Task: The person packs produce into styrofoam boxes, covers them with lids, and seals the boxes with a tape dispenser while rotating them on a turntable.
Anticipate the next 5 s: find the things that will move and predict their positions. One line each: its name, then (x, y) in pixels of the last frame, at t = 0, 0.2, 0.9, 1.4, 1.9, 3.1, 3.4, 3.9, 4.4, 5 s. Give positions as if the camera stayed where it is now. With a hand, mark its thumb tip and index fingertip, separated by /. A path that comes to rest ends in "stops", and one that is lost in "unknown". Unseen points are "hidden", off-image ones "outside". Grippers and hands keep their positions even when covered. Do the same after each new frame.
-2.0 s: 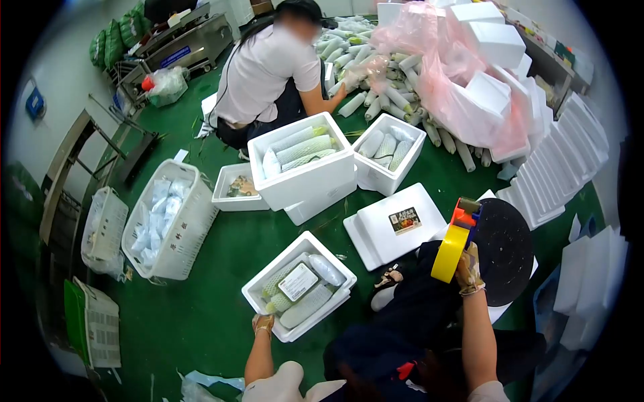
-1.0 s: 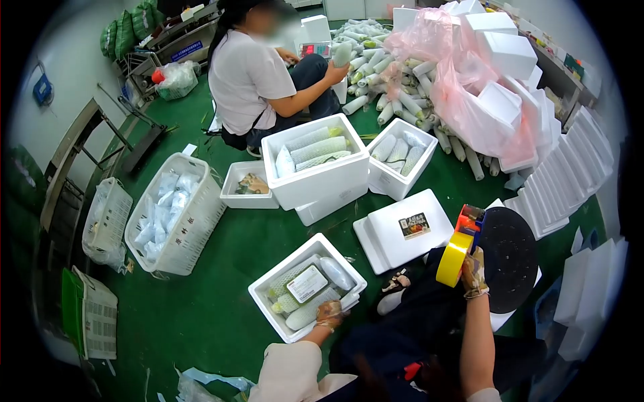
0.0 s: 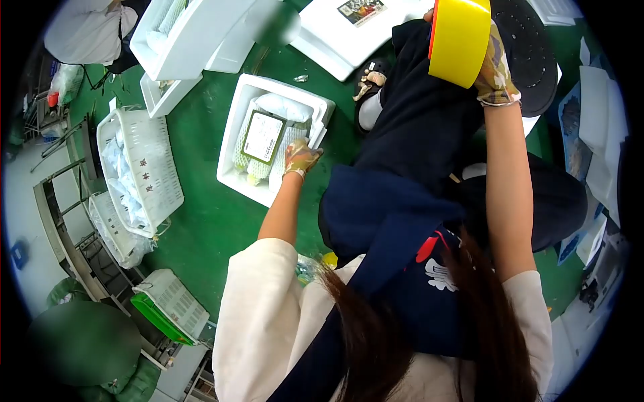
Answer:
white styrofoam box of produce: (275, 143) (275, 143) (272, 145) (271, 143) (276, 136) hidden hidden (572, 74) (569, 66) (538, 27)
tape dispenser with yellow tape: (460, 35) (459, 34) (450, 19) (487, 15) (326, 38) hidden hidden hidden (577, 116) hidden
round black turntable: (521, 55) (521, 55) (521, 55) (521, 55) (521, 55) (521, 55) (521, 55) (521, 55) (525, 110) (544, 105)
left hand: (319, 151)/(308, 145) (328, 137)/(311, 133) (325, 133)/(311, 130) (271, 207)/(256, 206) (270, 191)/(265, 194) unknown
right hand: (440, 34)/(448, 19) (450, 28)/(451, 16) (444, 17)/(437, 10) (486, 17)/(461, 1) (331, 42)/(329, 44) unknown

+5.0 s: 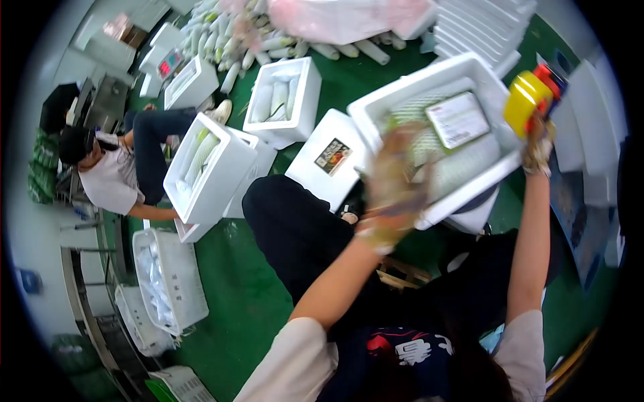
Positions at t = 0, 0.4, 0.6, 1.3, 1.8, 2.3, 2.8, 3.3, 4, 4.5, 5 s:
white styrofoam box of produce: (443, 136) (450, 157) (451, 159) (478, 167) (450, 189) (446, 183) (445, 179) (470, 188) (497, 134) (508, 131) (504, 162)
white styrofoam lid with label: (331, 158) (337, 162) (344, 156) (394, 65) (415, 118) (415, 117) (420, 108) (423, 125) (415, 133) (423, 133) (417, 141)
tape dispenser with yellow tape: (531, 98) (546, 129) (548, 133) (579, 170) (529, 103) (522, 123) (523, 123) (563, 195) (535, 103) (519, 90) (531, 116)
round black turntable: (473, 201) (478, 203) (478, 203) (478, 203) (478, 203) (478, 203) (478, 203) (507, 196) (522, 156) (521, 139) (521, 157)
left hand: (427, 156)/(421, 130) (314, 179)/(304, 198) (316, 172)/(316, 183) (305, 118)/(324, 100) (377, 103)/(362, 110) (381, 104)/(372, 109) (382, 99)/(361, 107) (510, 58)/(487, 38) (498, 69)/(478, 59) (502, 71)/(491, 43) (504, 78)/(492, 67)
right hand: (536, 106)/(533, 102) (549, 126)/(541, 118) (546, 132)/(543, 123) (574, 177)/(566, 162) (535, 111)/(534, 110) (535, 119)/(529, 123) (533, 126)/(530, 127) (569, 201)/(564, 202) (543, 106)/(544, 88) (526, 88)/(517, 65) (539, 125)/(531, 99)

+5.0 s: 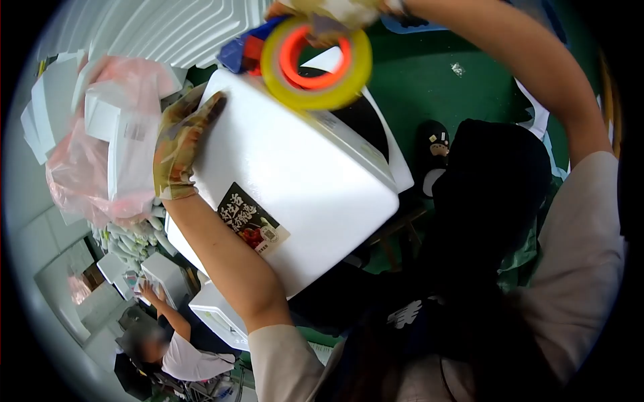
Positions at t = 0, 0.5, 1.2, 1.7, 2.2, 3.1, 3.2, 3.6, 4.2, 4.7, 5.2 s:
white styrofoam box of produce: (347, 146) (336, 214) (383, 223) (386, 242) (321, 162) (329, 169) (331, 162) (336, 164) (275, 235) (265, 173) (191, 239)
white styrofoam lid with label: (277, 191) (264, 196) (301, 240) (316, 221) (254, 122) (240, 168) (236, 162) (242, 169) (229, 198) (239, 142) (128, 292)
tape dispenser with yellow tape: (307, 60) (438, 197) (392, 97) (498, 257) (489, 165) (437, 296) (434, 309) (377, 315) (401, 229) (338, 105) (334, 35)
round black turntable: (357, 121) (371, 167) (415, 217) (379, 212) (357, 209) (375, 218) (373, 215) (373, 212) (347, 322) (332, 233) (332, 233)
left hand: (221, 97)/(208, 89) (191, 108)/(182, 102) (355, 257)/(336, 225) (371, 130)/(338, 82) (195, 70)/(178, 64) (274, 88)/(241, 57) (265, 85)/(231, 57) (246, 91)/(213, 75) (172, 245)/(140, 226) (272, 238)/(261, 224) (174, 319)/(182, 315)
right hand: (328, 57)/(281, 35) (462, 187)/(455, 143) (416, 86)/(380, 34) (513, 252)/(521, 225) (510, 161)/(507, 113) (455, 291)/(460, 274) (452, 305)/(456, 289) (393, 308)/(389, 289) (442, 213)/(458, 175) (366, 106)/(336, 69) (331, 25)/outside

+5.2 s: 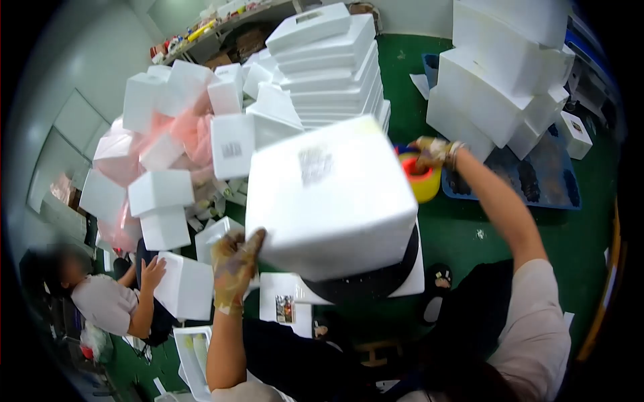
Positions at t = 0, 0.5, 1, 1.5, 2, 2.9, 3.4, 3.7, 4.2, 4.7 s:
white styrofoam box of produce: (332, 201) (345, 222) (375, 224) (410, 165) (337, 226) (344, 221) (334, 214) (351, 192) (336, 205) (318, 226)
white styrofoam lid with label: (252, 196) (310, 150) hidden hidden hidden hidden (388, 246) (402, 238) (370, 226) (365, 211)
tape dispenser with yellow tape: (418, 174) (409, 175) (461, 188) (416, 174) (420, 188) (452, 215) (444, 213) (469, 240) (465, 319) (407, 349)
round black turntable: (372, 273) (386, 264) (409, 249) (420, 207) (420, 207) (417, 231) (434, 261) (452, 245) (429, 265) (418, 266)
left hand: (262, 235)/(256, 244) (396, 224)/(411, 175) (403, 188)/(405, 158) (381, 101)/(375, 101) (362, 161)/(365, 167) (363, 130)/(337, 121) (414, 189)/(422, 143) (425, 187)/(413, 172) (391, 136)/(370, 128) (360, 120)/(339, 111)
right hand: (419, 168)/(407, 142) (413, 169)/(393, 153) (467, 182)/(458, 160) (426, 171)/(420, 161) (424, 181)/(417, 165) (460, 212)/(444, 188) (457, 210)/(441, 187) (479, 235)/(464, 211) (477, 317)/(476, 290) (417, 341)/(416, 318)

